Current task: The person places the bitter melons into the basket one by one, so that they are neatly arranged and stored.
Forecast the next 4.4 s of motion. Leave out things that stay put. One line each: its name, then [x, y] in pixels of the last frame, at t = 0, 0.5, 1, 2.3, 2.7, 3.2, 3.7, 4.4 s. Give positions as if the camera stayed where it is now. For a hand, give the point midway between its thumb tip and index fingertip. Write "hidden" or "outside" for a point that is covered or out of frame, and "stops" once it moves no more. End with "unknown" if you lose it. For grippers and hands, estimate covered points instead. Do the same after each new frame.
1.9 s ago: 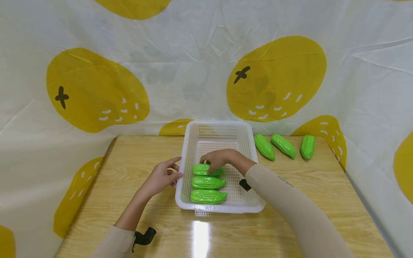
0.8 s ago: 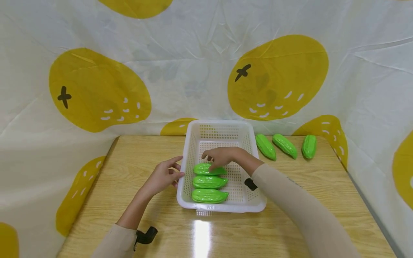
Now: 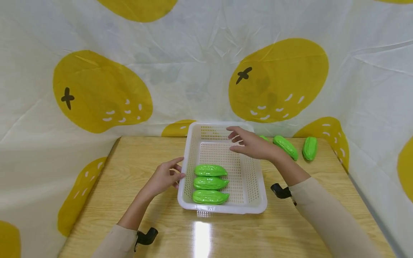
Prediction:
green bitter melon: [265, 140] [265, 140] [265, 140] [264, 147] [264, 147] [263, 148] [265, 147] [270, 134]
right hand: [232, 139] [269, 133] [273, 139] [268, 145] [267, 146] [267, 146] [269, 146] [275, 132]

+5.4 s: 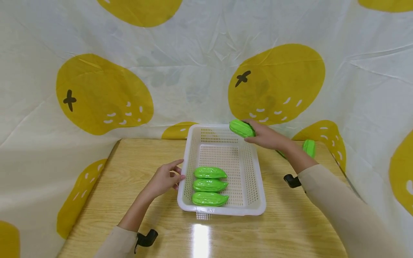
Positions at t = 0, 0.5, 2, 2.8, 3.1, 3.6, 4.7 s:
green bitter melon: [243, 129] [226, 138] [211, 156] [210, 161] stops
right hand: [247, 129] [229, 140] [215, 157] [214, 162] [213, 163] [213, 163] [214, 154]

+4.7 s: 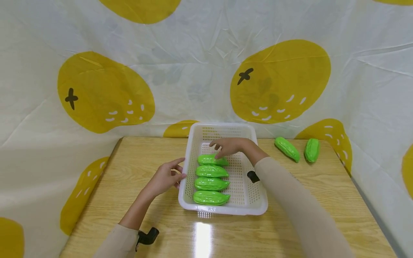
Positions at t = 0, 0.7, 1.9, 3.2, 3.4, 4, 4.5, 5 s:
green bitter melon: [287, 149] [287, 149] [287, 149] [285, 147] [286, 145] [279, 138] [268, 130] [248, 127]
right hand: [216, 152] [233, 135] [291, 136] [290, 147] [291, 144] [283, 137] [273, 129] [252, 127]

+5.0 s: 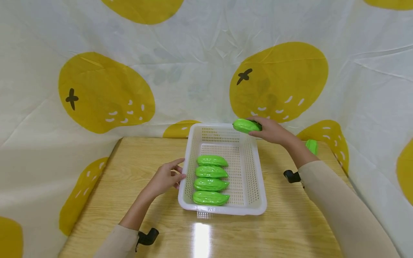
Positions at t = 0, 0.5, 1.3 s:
green bitter melon: [247, 126] [231, 128] [216, 142]
right hand: [251, 127] [235, 129] [220, 142]

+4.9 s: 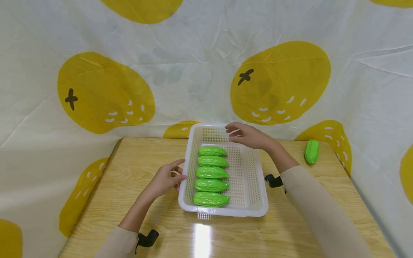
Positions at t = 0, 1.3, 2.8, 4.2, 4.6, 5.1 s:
green bitter melon: [312, 151] [312, 151] [311, 148] [298, 142] [283, 136] [263, 130]
right hand: [232, 134] [314, 133] [319, 147] [302, 141] [288, 135] [267, 129]

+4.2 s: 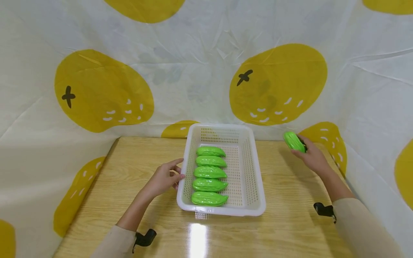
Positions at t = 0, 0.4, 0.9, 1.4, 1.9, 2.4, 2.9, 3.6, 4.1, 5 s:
green bitter melon: [295, 143] [281, 136] [261, 130] [243, 123] [224, 125] [215, 133] [211, 137] [210, 140] stops
right hand: [299, 142] [285, 135] [265, 130] [247, 124] [229, 126] [219, 135] [215, 139] stops

